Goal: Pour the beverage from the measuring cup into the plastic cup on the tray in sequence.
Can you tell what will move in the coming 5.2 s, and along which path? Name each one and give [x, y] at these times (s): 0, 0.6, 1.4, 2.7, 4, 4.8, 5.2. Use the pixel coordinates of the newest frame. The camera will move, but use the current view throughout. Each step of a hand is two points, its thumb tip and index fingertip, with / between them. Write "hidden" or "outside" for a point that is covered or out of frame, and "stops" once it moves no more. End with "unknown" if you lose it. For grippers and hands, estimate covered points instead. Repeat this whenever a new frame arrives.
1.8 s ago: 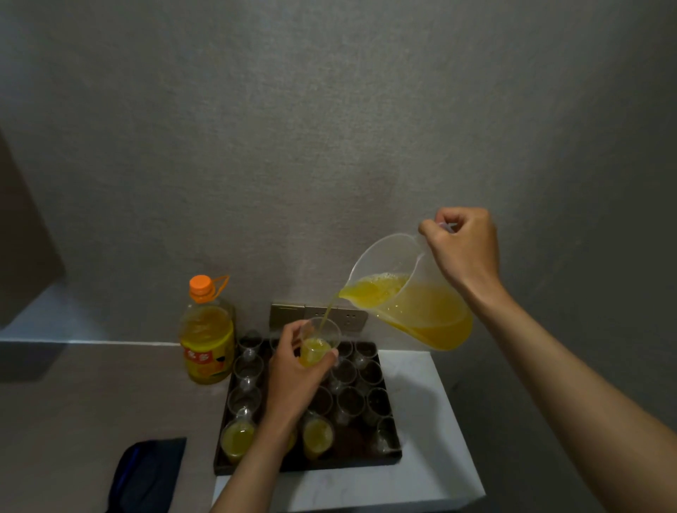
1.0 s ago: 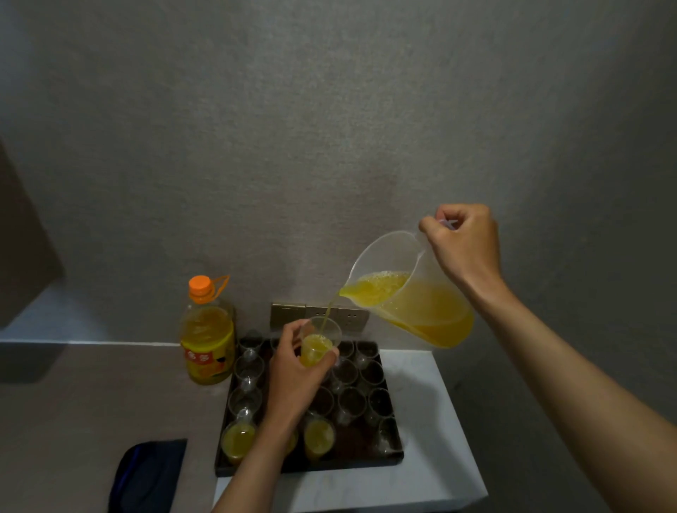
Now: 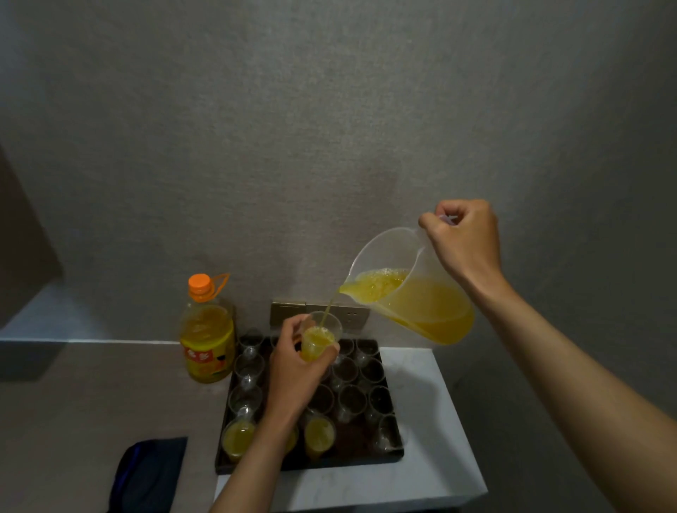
clear plastic measuring jug: [410, 288] [408, 287] [407, 290] [406, 291] [408, 305] [444, 342] [455, 372]
small clear plastic cup: [319, 335] [319, 337] [319, 336] [318, 337] [327, 341] [370, 357] [375, 381]
left hand: [338, 346]/[315, 317] [339, 347]/[316, 318] [338, 348]/[316, 320] [339, 348]/[314, 318] [347, 351]/[323, 322] [385, 373]/[366, 343] [388, 401]/[371, 369]
right hand: [427, 218]/[447, 240] [426, 218]/[447, 238] [423, 220]/[444, 241] [420, 220]/[442, 241] [424, 234]/[447, 255] [501, 310]/[509, 331] [508, 360]/[518, 384]

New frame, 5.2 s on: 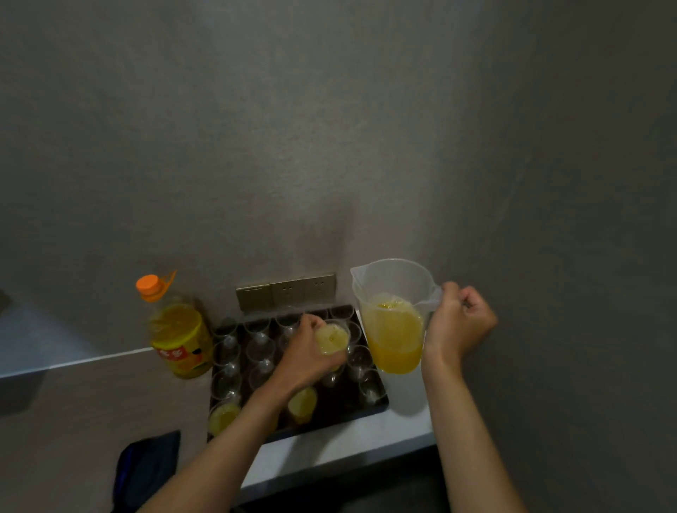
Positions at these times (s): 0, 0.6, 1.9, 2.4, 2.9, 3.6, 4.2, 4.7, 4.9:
clear plastic measuring jug: [394, 313] [397, 333] [407, 351] [419, 359] [434, 360] [447, 360] [432, 337] [373, 309] [348, 299]
small clear plastic cup: [332, 340] [337, 367] [338, 395] [340, 393] hidden hidden [337, 392] stops
small clear plastic cup: [371, 387] [371, 387] [371, 387] [371, 387] [373, 386] [379, 383] [367, 336] [299, 305] [282, 303]
left hand: [346, 355]/[327, 329] [344, 389]/[335, 354] [334, 404]/[346, 368] [345, 407]/[350, 368] [365, 402]/[383, 364] [375, 398]/[382, 368] [382, 353]/[370, 324] [318, 314]/[292, 290] [301, 313]/[273, 285]
right hand: [443, 291]/[450, 311] [444, 318]/[449, 336] [456, 345]/[457, 363] [468, 356]/[467, 371] [484, 357]/[486, 375] [495, 357]/[497, 374] [481, 325]/[483, 344] [422, 277]/[429, 295] [393, 253]/[400, 267]

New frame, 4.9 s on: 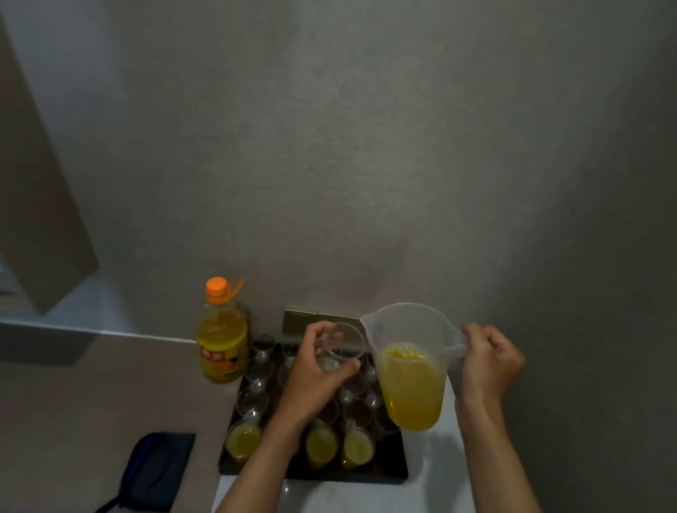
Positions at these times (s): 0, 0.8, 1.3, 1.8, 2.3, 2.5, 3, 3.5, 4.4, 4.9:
clear plastic measuring jug: [409, 364] [361, 303] [334, 296] [324, 289] [312, 275] [308, 273] [302, 269] stops
small clear plastic cup: [341, 347] [278, 321] [249, 321] [238, 323] [229, 325] [225, 323] [219, 323] stops
left hand: [357, 363]/[337, 327] [302, 324]/[277, 293] [274, 323]/[251, 294] [263, 328]/[245, 297] [253, 332]/[237, 302] [250, 332]/[234, 303] [244, 329]/[226, 297] stops
right hand: [466, 330]/[474, 349] [387, 233]/[404, 253] [352, 221]/[368, 240] [337, 211]/[352, 233] [324, 195]/[340, 215] [319, 192]/[335, 211] [311, 186]/[327, 204] [310, 188]/[325, 208] [309, 189]/[325, 209] [308, 190]/[320, 207]

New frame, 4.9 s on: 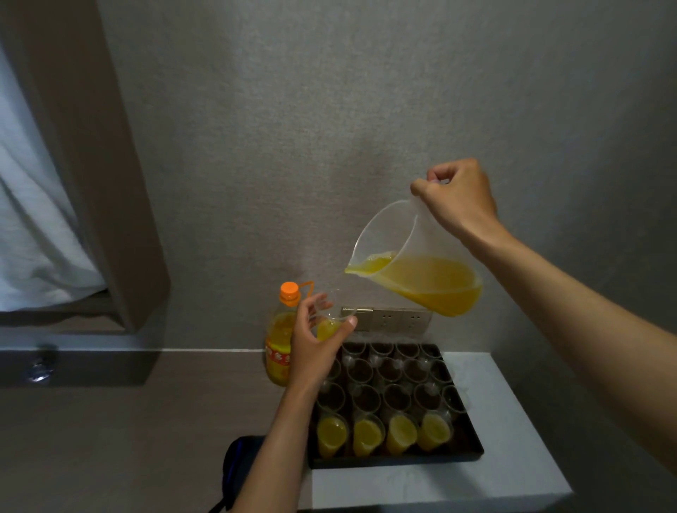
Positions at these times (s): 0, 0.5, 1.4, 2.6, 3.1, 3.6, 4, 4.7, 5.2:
clear plastic measuring jug: [416, 259] [419, 264] [410, 269] [405, 269] [408, 269] [406, 268] [402, 266] stops
left hand: [353, 318]/[329, 294] [353, 323]/[329, 298] [347, 331]/[322, 305] [345, 326]/[320, 302] [348, 326]/[324, 301] [346, 322]/[321, 298] stops
right hand: [418, 185]/[434, 199] [418, 189]/[435, 204] [409, 195]/[421, 207] [403, 194]/[420, 206] [407, 193]/[425, 207] [403, 194]/[420, 208] [400, 194]/[410, 205] stops

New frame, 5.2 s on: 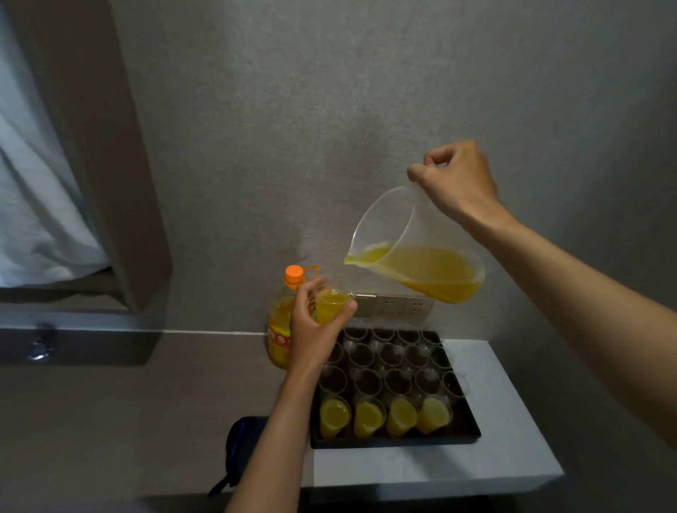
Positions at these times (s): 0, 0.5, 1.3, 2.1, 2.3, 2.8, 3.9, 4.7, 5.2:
clear plastic measuring jug: [416, 245] [416, 247] [415, 254] [408, 264] [407, 267] [408, 273] [406, 292] [474, 332] [527, 349]
small clear plastic cup: [333, 299] [333, 301] [333, 301] [332, 306] [331, 307] [333, 309] [337, 307] [393, 316] [440, 335]
left hand: [352, 302]/[327, 279] [352, 304]/[327, 280] [353, 305]/[328, 282] [351, 311]/[328, 287] [350, 312]/[327, 287] [352, 315]/[328, 291] [355, 312]/[334, 289] [406, 316]/[392, 298] [451, 342]/[438, 317]
right hand: [414, 171]/[429, 185] [415, 171]/[431, 184] [412, 181]/[428, 195] [406, 192]/[426, 206] [403, 196]/[421, 208] [404, 202]/[420, 214] [440, 236]/[457, 249] [527, 314]/[537, 329] [586, 338]/[589, 360]

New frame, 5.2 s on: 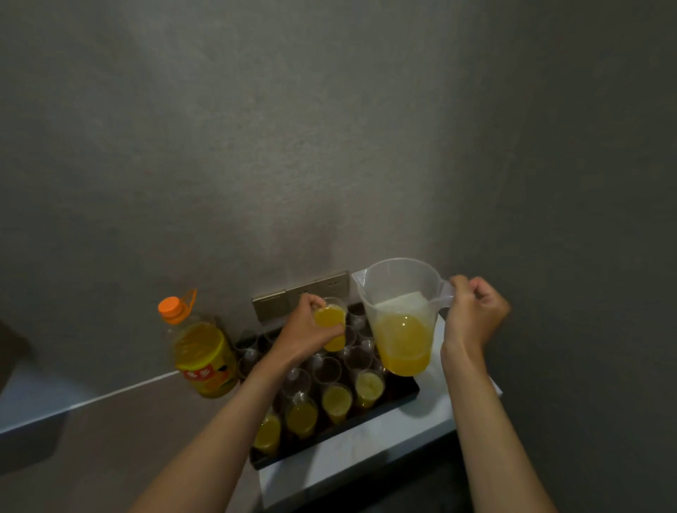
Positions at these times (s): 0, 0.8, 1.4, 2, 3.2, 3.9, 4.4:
clear plastic measuring jug: [403, 314] [454, 309] [465, 314] [471, 315] [432, 331] [348, 343] [324, 344]
small clear plastic cup: [330, 323] [393, 345] [401, 369] [399, 373] [396, 377] hidden hidden
left hand: [342, 326]/[326, 304] [400, 357]/[389, 331] [411, 388]/[405, 352] [401, 387]/[397, 346] [376, 381]/[373, 350] [278, 390]/[263, 378] [281, 395]/[249, 377]
right hand: [452, 286]/[458, 307] [503, 290]/[512, 309] [512, 293]/[521, 313] [514, 295]/[524, 311] [469, 307]/[482, 320] [384, 307]/[387, 325] [359, 309]/[360, 327]

